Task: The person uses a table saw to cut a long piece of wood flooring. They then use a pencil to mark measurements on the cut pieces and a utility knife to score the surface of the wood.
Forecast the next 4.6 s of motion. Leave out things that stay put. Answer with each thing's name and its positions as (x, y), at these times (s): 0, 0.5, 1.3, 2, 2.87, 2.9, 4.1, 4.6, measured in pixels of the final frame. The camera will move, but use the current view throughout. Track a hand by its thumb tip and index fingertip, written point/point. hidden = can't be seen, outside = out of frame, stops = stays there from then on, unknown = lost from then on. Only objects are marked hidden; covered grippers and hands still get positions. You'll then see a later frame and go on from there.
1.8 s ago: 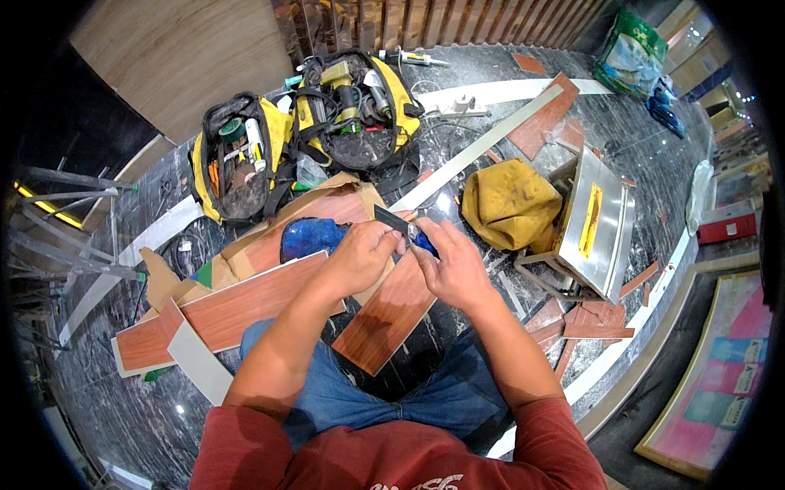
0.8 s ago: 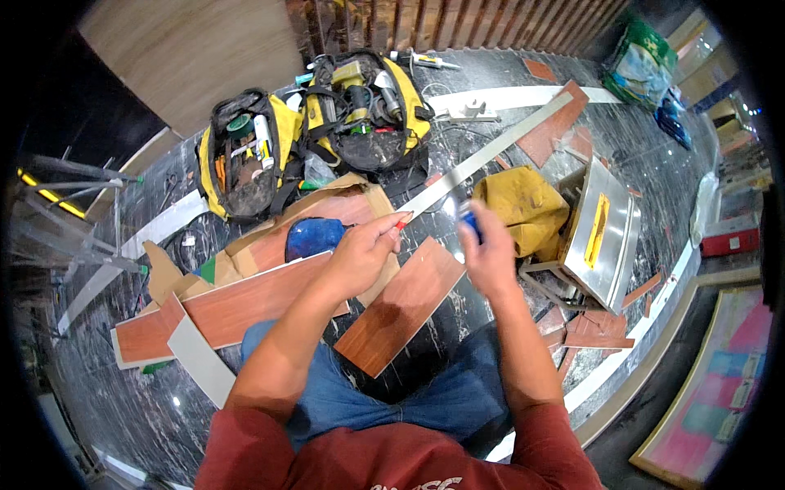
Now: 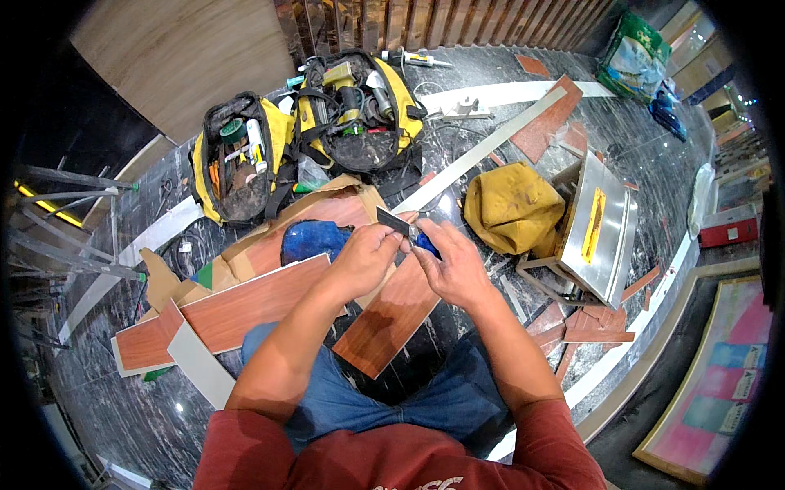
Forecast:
blue-handled utility knife: (417, 235) (435, 229) (413, 237) (420, 234) (415, 237) (416, 237) (424, 236) (418, 238)
left hand: (395, 236)/(408, 220) (394, 235)/(407, 220) (396, 235)/(410, 222) (400, 234)/(403, 247) (395, 235)/(403, 229) (396, 235)/(404, 230) (404, 234)/(404, 235) (400, 235)/(408, 228)
right hand: (422, 251)/(422, 223) (437, 240)/(442, 215) (419, 253)/(420, 225) (428, 243)/(434, 217) (418, 253)/(420, 226) (420, 252)/(422, 225) (428, 250)/(434, 224) (423, 252)/(427, 228)

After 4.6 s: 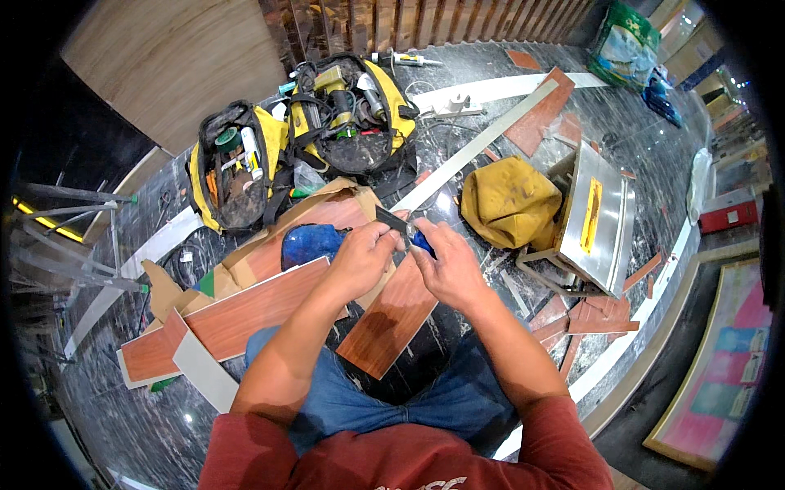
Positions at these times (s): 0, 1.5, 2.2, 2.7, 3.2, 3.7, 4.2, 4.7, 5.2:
blue-handled utility knife: (415, 235) (446, 212) (416, 236) (415, 236) (416, 237) (417, 237) (429, 228) (447, 218) (445, 219)
left hand: (397, 233)/(405, 227) (396, 230)/(409, 223) (393, 231)/(404, 222) (394, 234)/(398, 244) (394, 234)/(403, 235) (396, 232)/(410, 231) (400, 230)/(413, 221) stops
right hand: (421, 249)/(423, 225) (441, 229)/(445, 206) (421, 248)/(421, 225) (419, 251)/(421, 224) (423, 251)/(426, 227) (422, 253)/(422, 225) (432, 242)/(437, 214) stops

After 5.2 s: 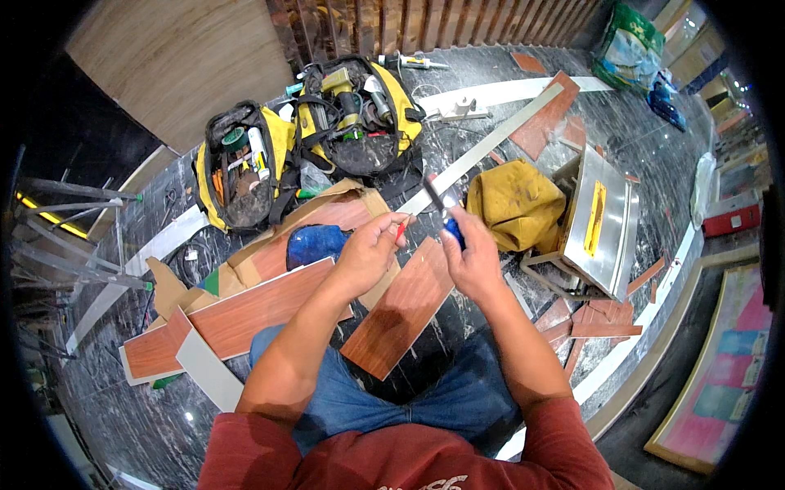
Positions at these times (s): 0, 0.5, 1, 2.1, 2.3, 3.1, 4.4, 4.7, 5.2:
blue-handled utility knife: (449, 219) (449, 218) (421, 235) (446, 221) (446, 222) (487, 309) stops
red pencil: (401, 229) (406, 226) hidden (406, 234) (402, 233) (297, 268) (358, 392) (298, 397) (190, 406)
grey-backed flooring plank: (210, 371) (210, 371) (210, 371) (210, 371) (210, 371) (210, 371) (247, 365) (244, 364) (166, 396)
long reddish wood-grain flooring plank: (179, 326) (179, 326) (179, 326) (179, 326) (179, 326) (179, 326) (191, 313) (186, 315) (103, 341)
left hand: (398, 229)/(412, 220) (402, 231)/(413, 223) (402, 235)/(411, 230) (403, 231)/(417, 225) (400, 229)/(414, 226) (325, 257)/(327, 244) (225, 383)/(225, 388) (222, 381)/(225, 383) (174, 446)/(177, 441)
right hand: (440, 239)/(446, 212) (442, 236)/(448, 210) (426, 251)/(428, 225) (442, 236)/(448, 211) (447, 236)/(454, 213) (448, 273)/(452, 264) (351, 381)/(346, 370) (288, 396)/(296, 388) (183, 409)/(176, 393)

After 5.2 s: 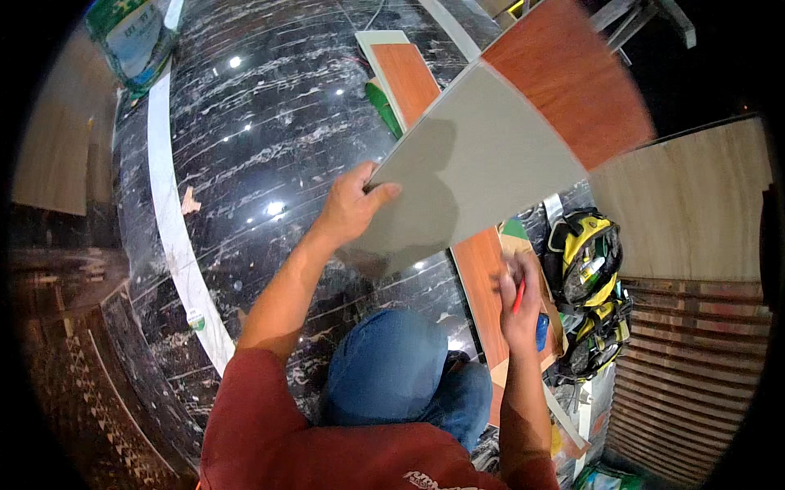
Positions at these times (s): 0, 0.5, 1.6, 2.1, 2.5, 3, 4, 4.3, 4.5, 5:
red pencil: (519, 296) (512, 263) (499, 266) (510, 252) (512, 266) (513, 259) (494, 286) (461, 255) (461, 253) (454, 254)
grey-backed flooring plank: (454, 178) (454, 206) (416, 203) (409, 195) (445, 203) (447, 198) (460, 199) (462, 198) (454, 201) (452, 198)
long reddish wood-grain flooring plank: (540, 104) (542, 162) (448, 140) (430, 121) (495, 139) (516, 137) (526, 133) stops
left hand: (401, 189)/(391, 180) (406, 216)/(396, 203) (376, 234)/(362, 218) (378, 233)/(360, 211) (384, 236)/(355, 210) (384, 235)/(355, 207) (435, 192)/(421, 170) stops
right hand: (510, 277)/(518, 261) (488, 240)/(497, 228) (485, 242)/(498, 250) (491, 239)/(498, 226) (496, 236)/(504, 239) (498, 230)/(505, 219) (478, 296)/(487, 270) (450, 269)/(453, 247) (446, 262)/(452, 242) (448, 252)/(453, 242)

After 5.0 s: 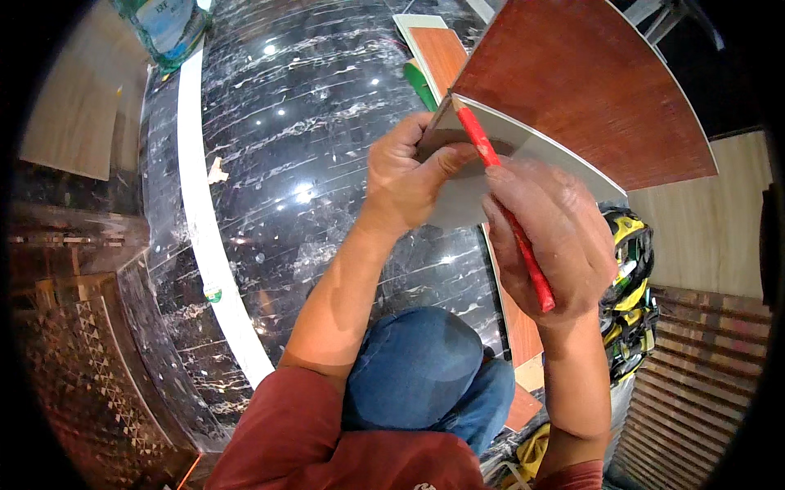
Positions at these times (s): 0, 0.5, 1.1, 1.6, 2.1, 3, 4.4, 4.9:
red pencil: (504, 200) (570, 233) (620, 266) (622, 272) (636, 277) (516, 229) (681, 121) (718, 233)
grey-backed flooring plank: (491, 169) (498, 171) (495, 174) (493, 171) (492, 168) (502, 170) (481, 177) (423, 172)
long reddish wood-grain flooring plank: (567, 108) (549, 100) (534, 103) (511, 83) (506, 81) (544, 103) (537, 91) (643, 197)
left hand: (472, 147)/(460, 126) (469, 142)/(453, 114) (458, 141)/(440, 109) (444, 136)/(426, 105) (437, 138)/(419, 103) (470, 154)/(452, 127) (444, 152)/(428, 119) (376, 191)/(375, 176)
right hand: (496, 202)/(505, 181) (556, 228)/(571, 212) (611, 255)/(627, 252) (611, 261)/(630, 258) (620, 267)/(638, 260) (513, 231)/(523, 212) (663, 121)/(671, 111) (707, 220)/(704, 218)

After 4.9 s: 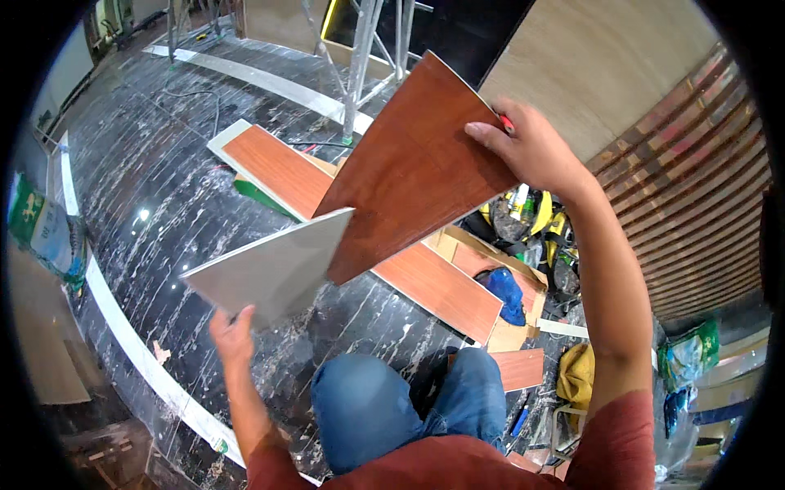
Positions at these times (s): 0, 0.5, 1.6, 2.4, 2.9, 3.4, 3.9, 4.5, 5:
red pencil: (505, 124) (581, 230) (637, 376) (632, 409) (634, 417) (637, 425) (630, 418) stops
grey-backed flooring plank: (272, 272) (262, 324) hidden hidden hidden hidden hidden hidden hidden
long reddish wood-grain flooring plank: (405, 171) (445, 235) (616, 293) (638, 326) (619, 341) (638, 352) (636, 357) (634, 362) (632, 363)
left hand: (252, 307)/(245, 297) (253, 350)/(256, 336) (556, 271)/(554, 260) (647, 313)/(642, 302) (637, 329)/(629, 319) (638, 339)/(634, 335) (629, 351)/(627, 348) (622, 381)/(622, 377) (621, 382)/(620, 378)
right hand: (477, 129)/(486, 125) (566, 220)/(561, 220) (644, 360)/(639, 353) (634, 405)/(636, 406) (627, 407)/(626, 410) (641, 418)/(641, 418) (631, 413)/(631, 415) stops

